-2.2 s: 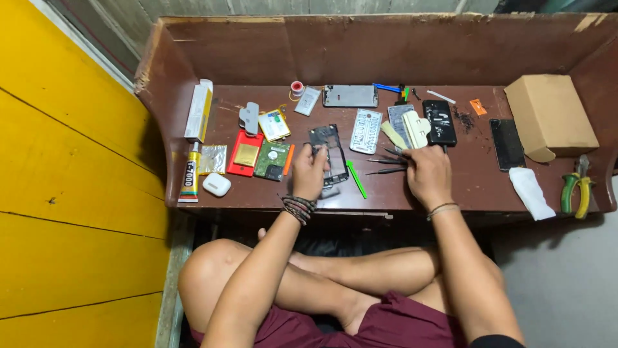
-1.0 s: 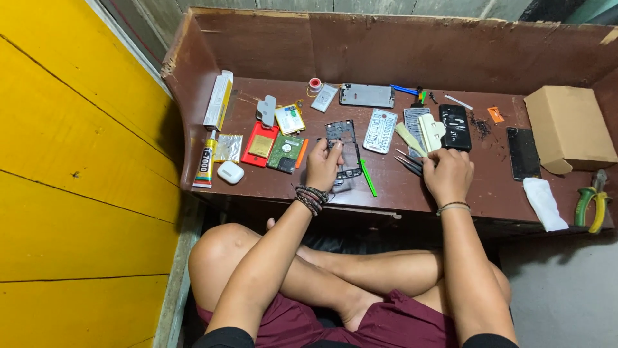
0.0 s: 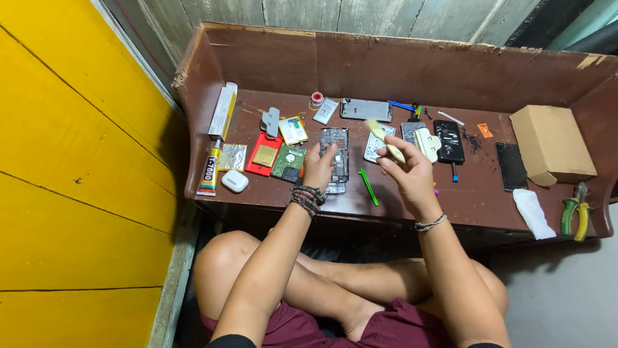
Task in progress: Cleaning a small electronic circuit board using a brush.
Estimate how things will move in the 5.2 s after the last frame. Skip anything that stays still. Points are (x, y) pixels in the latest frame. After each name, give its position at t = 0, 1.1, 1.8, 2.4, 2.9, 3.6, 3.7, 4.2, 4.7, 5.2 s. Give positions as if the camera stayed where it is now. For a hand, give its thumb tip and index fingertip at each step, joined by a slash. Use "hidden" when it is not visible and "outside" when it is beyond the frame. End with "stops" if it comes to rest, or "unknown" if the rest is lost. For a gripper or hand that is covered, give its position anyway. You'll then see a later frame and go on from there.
cream-colored cleaning brush: (388, 143) (387, 136) (401, 129) (387, 134) (390, 133) (391, 135) (381, 139) (376, 141) (382, 136) (388, 136)
black plastic phone frame: (335, 156) (353, 157) (344, 151) (348, 154) (345, 152) (345, 154) (349, 155) (347, 156) (343, 154) (340, 151)
left hand: (335, 145)/(338, 146) (345, 136)/(356, 131) (336, 137)/(346, 129) (341, 141)/(348, 131) (339, 139)/(348, 130) (341, 141)/(346, 130) (342, 141)/(348, 131) (340, 142)/(349, 136) (335, 141)/(344, 134) (331, 137)/(341, 129)
right hand: (383, 159)/(388, 138) (377, 152)/(368, 142) (385, 143)/(379, 132) (376, 145)/(369, 138) (379, 144)/(372, 136) (374, 152)/(368, 147) (367, 152)/(360, 148) (363, 152)/(354, 150) (370, 150)/(361, 146) (376, 149)/(368, 144)

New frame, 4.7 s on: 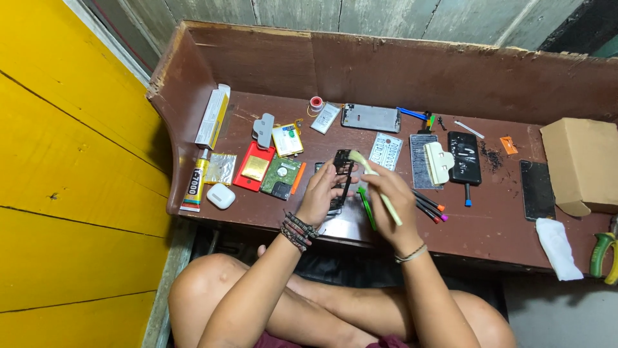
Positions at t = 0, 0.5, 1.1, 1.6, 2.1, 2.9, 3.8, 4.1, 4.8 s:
cream-colored cleaning brush: (378, 187) (386, 186) (377, 192) (376, 188) (376, 188) (373, 195) (400, 182) (412, 177) (399, 180)
black plastic phone frame: (341, 179) (336, 177) (346, 170) (347, 168) (346, 168) (346, 172) (350, 177) (344, 170) (344, 171)
right hand: (369, 184)/(359, 179) (377, 182)/(367, 177) (366, 186)/(358, 182) (366, 184)/(358, 177) (367, 182)/(359, 177) (362, 189)/(352, 183) (390, 178)/(386, 167) (399, 174)/(394, 164) (385, 176)/(380, 166)

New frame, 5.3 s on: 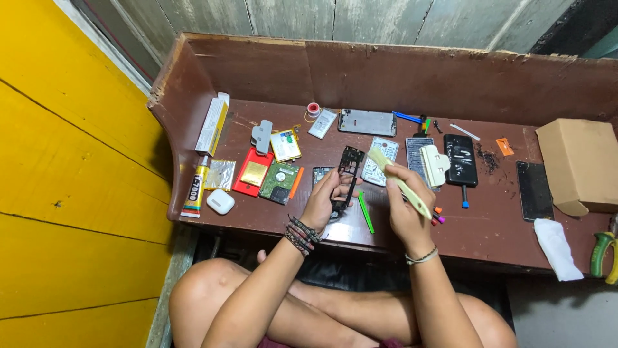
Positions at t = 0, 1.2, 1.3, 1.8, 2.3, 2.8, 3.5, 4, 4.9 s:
cream-colored cleaning brush: (401, 185) (376, 198) (383, 196) (394, 190) (388, 187) (400, 187) (396, 184) (404, 184) (394, 187)
black plastic phone frame: (347, 178) (333, 168) (333, 168) (337, 172) (341, 173) (341, 176) (343, 179) stops
left hand: (335, 172)/(349, 164) (323, 167)/(335, 151) (322, 167)/(334, 151) (325, 169)/(339, 158) (328, 170)/(342, 159) (329, 171)/(343, 158) (329, 173)/(344, 158) (333, 175)/(347, 158) (336, 175)/(346, 156)
right hand: (389, 179)/(381, 170) (364, 197)/(358, 192) (368, 195)/(362, 189) (379, 188)/(372, 181) (379, 185)/(371, 179) (386, 182)/(379, 175) (386, 180)/(377, 174) (389, 178)/(382, 170) (384, 184)/(375, 169)

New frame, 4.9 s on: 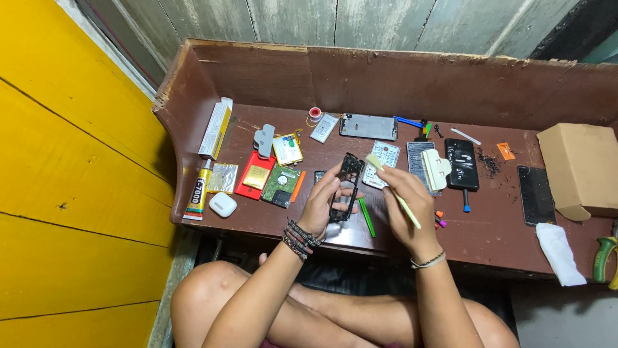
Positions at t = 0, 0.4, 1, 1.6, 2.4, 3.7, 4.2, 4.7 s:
cream-colored cleaning brush: (395, 191) (396, 190) (398, 188) (378, 201) (366, 208) (383, 207) (384, 206) (379, 201)
black plastic phone frame: (346, 187) (345, 186) (347, 184) (345, 183) (337, 172) (332, 173) (338, 175) (344, 181)
left hand: (337, 179)/(347, 161) (336, 178)/(347, 163) (338, 180)/(348, 163) (336, 178)/(344, 163) (322, 170)/(333, 155) (317, 170)/(331, 157) (323, 172)/(336, 160) (330, 175)/(341, 166)
right hand: (385, 188)/(375, 173) (388, 186)/(377, 173) (385, 186)/(380, 169) (366, 201)/(359, 188) (357, 210)/(347, 199) (368, 202)/(359, 202) (368, 203)/(358, 203) (369, 196)/(360, 196)

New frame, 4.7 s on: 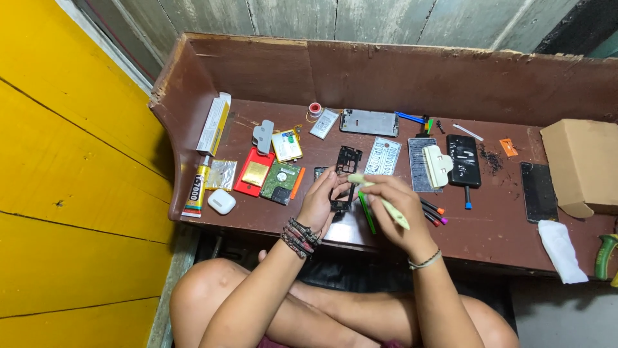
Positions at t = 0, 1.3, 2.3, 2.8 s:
cream-colored cleaning brush: (380, 199) (392, 189) (408, 190) (403, 192)
right hand: (371, 194)/(361, 194) (382, 185)/(375, 183) (393, 181)/(387, 178) (387, 181)/(381, 179)

